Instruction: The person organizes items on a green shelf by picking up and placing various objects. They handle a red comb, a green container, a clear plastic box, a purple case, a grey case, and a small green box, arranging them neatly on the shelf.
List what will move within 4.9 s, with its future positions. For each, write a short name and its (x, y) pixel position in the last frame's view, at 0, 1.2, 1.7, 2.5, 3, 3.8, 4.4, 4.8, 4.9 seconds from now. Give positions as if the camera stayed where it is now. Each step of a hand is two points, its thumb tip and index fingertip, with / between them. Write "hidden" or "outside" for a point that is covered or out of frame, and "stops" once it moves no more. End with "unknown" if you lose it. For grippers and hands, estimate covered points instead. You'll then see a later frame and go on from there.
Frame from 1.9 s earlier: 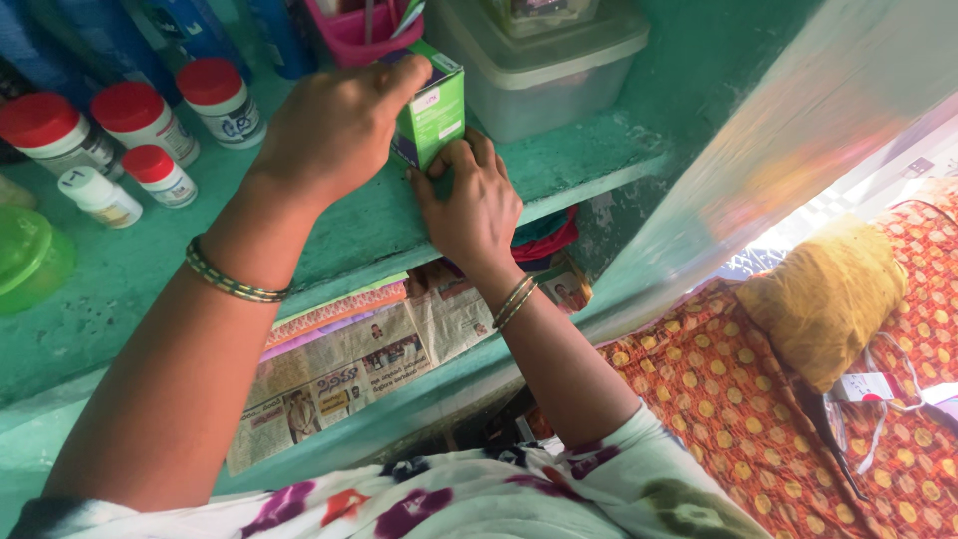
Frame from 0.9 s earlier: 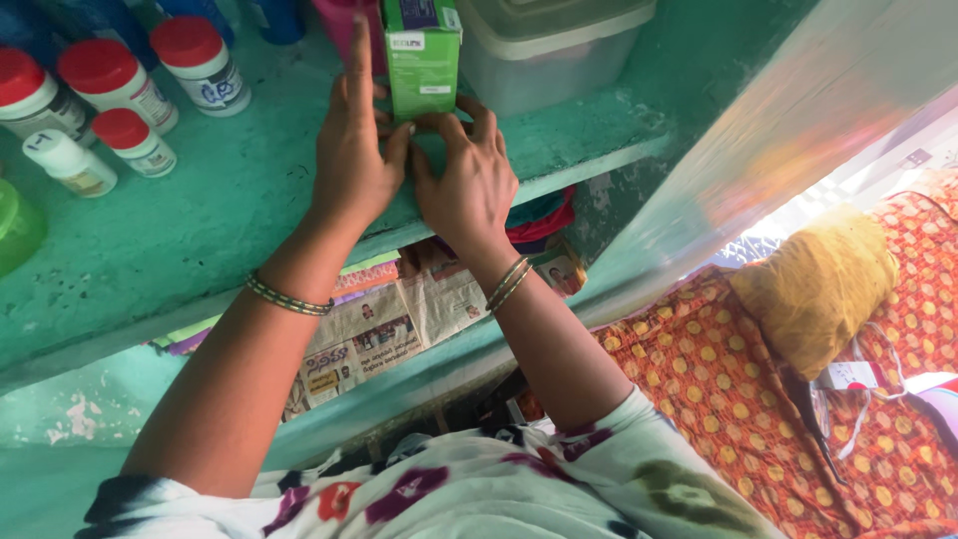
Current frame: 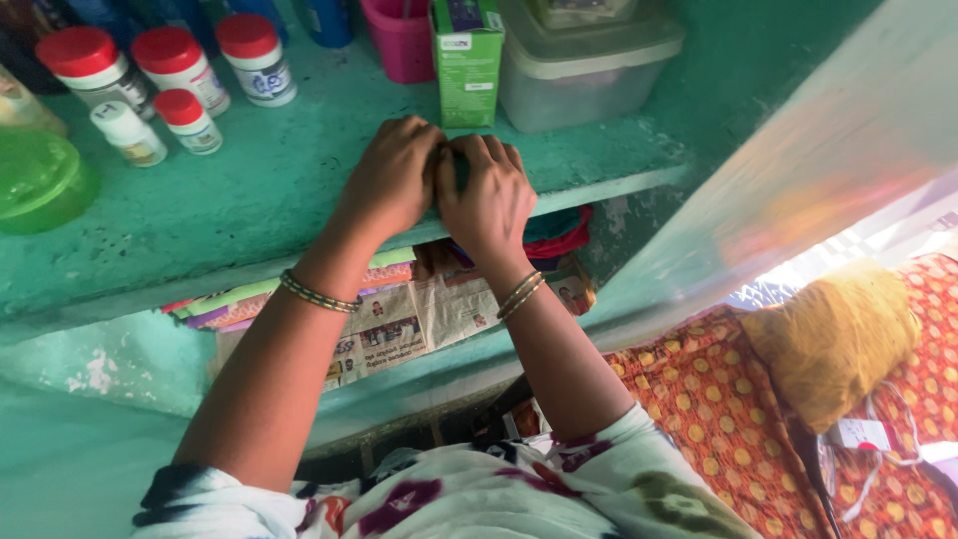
left hand: (432, 159)/(440, 143) (210, 441)/(143, 361) outside unknown
right hand: (450, 155)/(454, 147) (382, 260)/(415, 205) (62, 476)/(56, 407) outside unknown

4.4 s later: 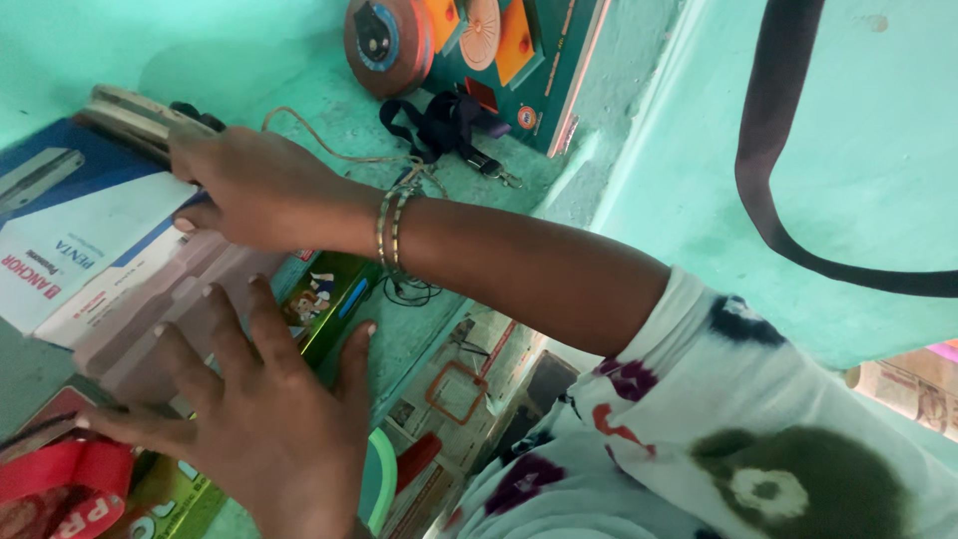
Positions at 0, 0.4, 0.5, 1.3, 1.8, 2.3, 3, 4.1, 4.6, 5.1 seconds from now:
blue and white Anchor Penta box: (87, 232) (87, 232) (87, 232) (89, 226) (126, 204) (121, 212) (136, 197) (222, 164) (323, 155) (421, 175)
translucent plastic case: (168, 314) (185, 308) (182, 309) (194, 302) (257, 246) (242, 249) (246, 285) (257, 293) (247, 301) (283, 250)
round cream-colored tape reel: (138, 115) (153, 103) (161, 99) (347, 96) stops
left hand: (362, 332)/(251, 303) (364, 333)/(247, 299) (364, 333)/(247, 298) (369, 333)/(261, 294) (366, 328)/(243, 272) (349, 320)/(189, 285) (308, 311)/(200, 299) (288, 318)/(210, 303) (274, 326)/(192, 313) (284, 321)/(209, 301)
right hand: (184, 224)/(189, 172) (179, 231)/(203, 189) (174, 233)/(202, 188) (202, 225)/(234, 177) (267, 146)/(266, 124) (282, 149)/(245, 129) (233, 227)/(233, 80) (241, 158)/(247, 100) (341, 159)/(335, 39) (461, 202)/(514, 71)

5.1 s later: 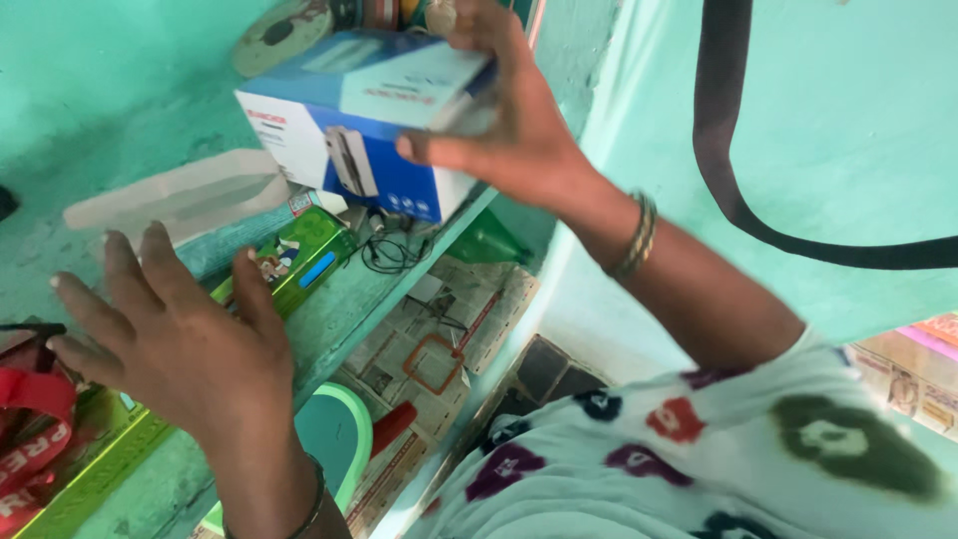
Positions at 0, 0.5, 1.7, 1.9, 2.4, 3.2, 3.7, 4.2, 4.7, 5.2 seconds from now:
blue and white Anchor Penta box: (367, 120) (397, 152) (438, 145) (472, 138) (643, 192) outside outside outside outside outside
left hand: (239, 274)/(158, 252) (401, 276)/(319, 234) (398, 123)/(322, 95) (423, 126)/(361, 97) (594, 226)/(520, 180) outside outside outside outside outside
right hand: (412, 151)/(461, 18) (435, 246)/(502, 119) (544, 193)/(552, 148) (574, 203)/(577, 152) (754, 321)/(737, 208) outside outside outside outside outside

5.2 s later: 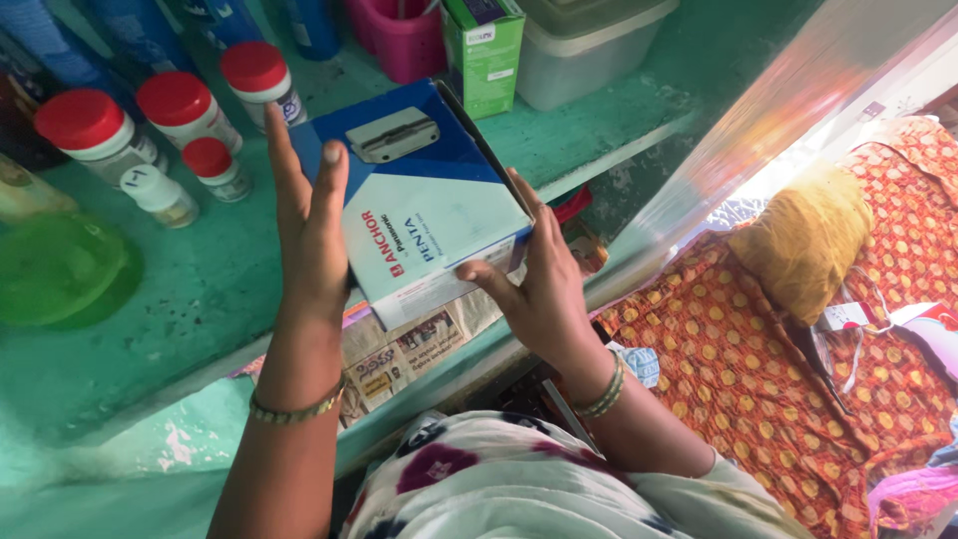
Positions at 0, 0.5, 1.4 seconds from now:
blue and white Anchor Penta box: (412, 199) (417, 185) (461, 186)
left hand: (335, 155)/(273, 105) (461, 315)/(349, 173) (473, 250)/(368, 179)
right hand: (454, 275)/(518, 173) (469, 252)/(518, 139) (522, 283)/(580, 132)

